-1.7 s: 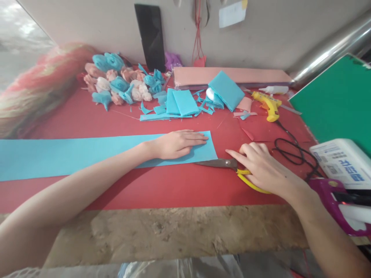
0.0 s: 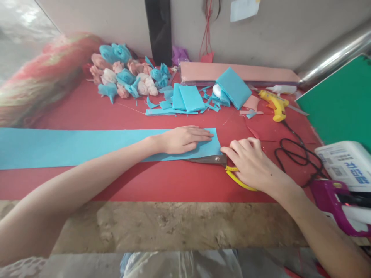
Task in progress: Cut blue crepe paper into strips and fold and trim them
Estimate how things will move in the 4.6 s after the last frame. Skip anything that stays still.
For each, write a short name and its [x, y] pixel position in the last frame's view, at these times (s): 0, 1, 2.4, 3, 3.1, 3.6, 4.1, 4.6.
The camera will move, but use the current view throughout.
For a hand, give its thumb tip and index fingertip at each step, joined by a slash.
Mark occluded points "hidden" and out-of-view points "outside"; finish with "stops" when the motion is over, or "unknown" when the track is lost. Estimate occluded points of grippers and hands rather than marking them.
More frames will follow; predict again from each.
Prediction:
long blue crepe paper strip: [100, 142] [107, 140] [116, 148] [119, 149] [119, 149] [118, 150] stops
left hand: [200, 145]/[213, 142] [185, 138]/[203, 139] [178, 148]/[191, 144] stops
right hand: [234, 160]/[224, 150] [239, 160]/[219, 156] [235, 160]/[218, 149] [239, 159]/[222, 152] [241, 160]/[223, 154] [234, 165]/[222, 147] [234, 158]/[215, 149] [230, 167]/[220, 149]

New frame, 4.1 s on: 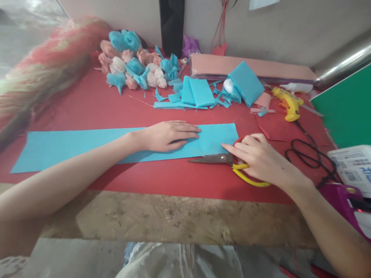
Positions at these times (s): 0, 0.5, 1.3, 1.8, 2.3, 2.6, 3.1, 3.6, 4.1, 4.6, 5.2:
long blue crepe paper strip: [126, 142] [127, 144] [127, 145] [129, 145] [146, 145] [146, 145] [147, 146] [155, 154] stops
scissors with yellow and red handles: [230, 160] [232, 161] [219, 162] [222, 163] [222, 158] [221, 158] [222, 160] [235, 166] [224, 162] [230, 167] [238, 165]
left hand: [185, 144]/[199, 139] [186, 144]/[199, 139] [186, 144]/[199, 139] [186, 143]/[200, 139] [200, 141]/[213, 138] [201, 142]/[214, 139] [195, 140]/[207, 140] [184, 150]/[200, 146] unknown
right hand: [242, 156]/[224, 146] [238, 165]/[228, 146] [232, 160]/[216, 150] [231, 164]/[219, 147] [233, 159]/[220, 143] [232, 157]/[216, 144] [236, 157]/[220, 151] [245, 166]/[230, 151] [233, 161]/[219, 146] [243, 162]/[224, 157] [247, 165]/[235, 150]

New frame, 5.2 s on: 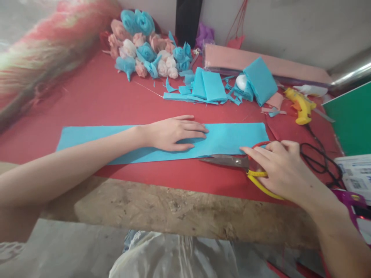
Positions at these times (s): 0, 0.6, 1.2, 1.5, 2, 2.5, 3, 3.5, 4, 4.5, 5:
long blue crepe paper strip: [163, 144] [164, 144] [165, 144] [166, 143] [167, 144] [168, 143] [167, 143] [190, 146] [188, 146] stops
scissors with yellow and red handles: [245, 164] [227, 161] [223, 162] [224, 162] [219, 163] [216, 164] [215, 164] [234, 166] [233, 167] [222, 164] [224, 168]
left hand: [193, 148]/[208, 141] [193, 148]/[207, 141] [193, 148]/[206, 141] [193, 148]/[207, 141] [193, 147]/[207, 141] [193, 147]/[208, 141] [194, 147]/[204, 140] [184, 150]/[201, 149] [183, 154]/[199, 149] [184, 153]/[199, 149] unknown
right hand: [254, 164]/[243, 149] [236, 162]/[226, 143] [237, 159]/[222, 154] [239, 160]/[224, 155] [228, 163]/[218, 154] [228, 161]/[215, 157] [227, 162]/[210, 149] [244, 164]/[224, 154] [242, 168]/[228, 153] [228, 165]/[215, 149] [238, 166]/[222, 161]

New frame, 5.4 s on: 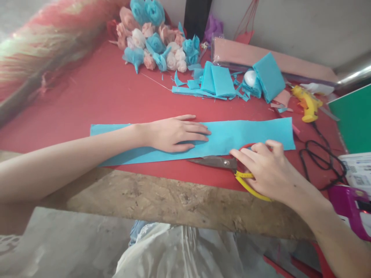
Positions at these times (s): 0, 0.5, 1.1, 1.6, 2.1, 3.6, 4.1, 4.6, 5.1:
long blue crepe paper strip: [196, 141] [197, 141] [198, 141] [199, 141] [200, 142] [206, 145] [224, 140] [221, 130] [224, 128]
scissors with yellow and red handles: [233, 164] [227, 162] [229, 165] [221, 163] [219, 164] [217, 169] [221, 167] [241, 149] [245, 153]
left hand: [193, 148]/[208, 144] [193, 151]/[208, 144] [193, 152]/[209, 145] [193, 154]/[209, 144] [194, 150]/[210, 145] [261, 136]/[258, 138] [266, 128]/[274, 132] [248, 111]/[258, 114] [204, 133]/[220, 131]
right hand: [243, 167]/[232, 152] [233, 163]/[225, 153] [239, 164]/[228, 155] [230, 163]/[221, 152] [232, 160]/[222, 160] [224, 172]/[212, 156] [228, 169]/[215, 155] [251, 151]/[234, 139] [256, 153]/[238, 137]

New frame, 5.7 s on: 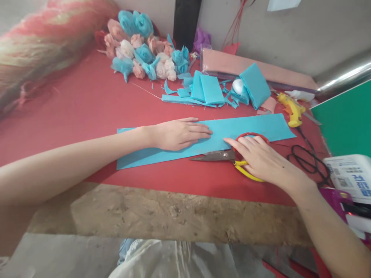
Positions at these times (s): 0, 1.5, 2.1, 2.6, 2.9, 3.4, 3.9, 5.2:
long blue crepe paper strip: [212, 136] [213, 137] [213, 137] [214, 136] [214, 135] [214, 134] [215, 136] [216, 142]
scissors with yellow and red handles: [231, 156] [225, 156] [225, 159] [226, 159] [216, 158] [211, 159] [214, 164] [222, 169]
left hand: [196, 143]/[211, 140] [196, 143]/[211, 140] [197, 142]/[211, 140] [197, 143]/[211, 140] [197, 143]/[212, 141] [196, 143]/[213, 141] [197, 143]/[212, 140] [181, 155]/[194, 150]
right hand: [239, 156]/[226, 140] [235, 156]/[222, 147] [238, 155]/[225, 153] [234, 160]/[225, 150] [225, 158]/[215, 148] [225, 157]/[210, 150] [227, 161]/[214, 158] [227, 171]/[216, 151]

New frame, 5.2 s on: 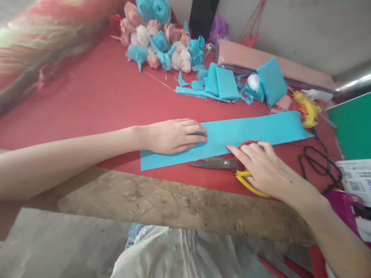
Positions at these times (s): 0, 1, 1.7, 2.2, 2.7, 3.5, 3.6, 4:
scissors with yellow and red handles: [233, 164] [225, 166] [210, 164] [211, 170] [208, 169] [200, 168] [200, 168] [200, 171]
right hand: [237, 167]/[228, 146] [232, 165]/[218, 153] [217, 165]/[206, 145] [224, 166]/[209, 159] [217, 173]/[206, 154] [209, 168]/[199, 157] [210, 167]/[199, 157] [214, 165]/[203, 164]

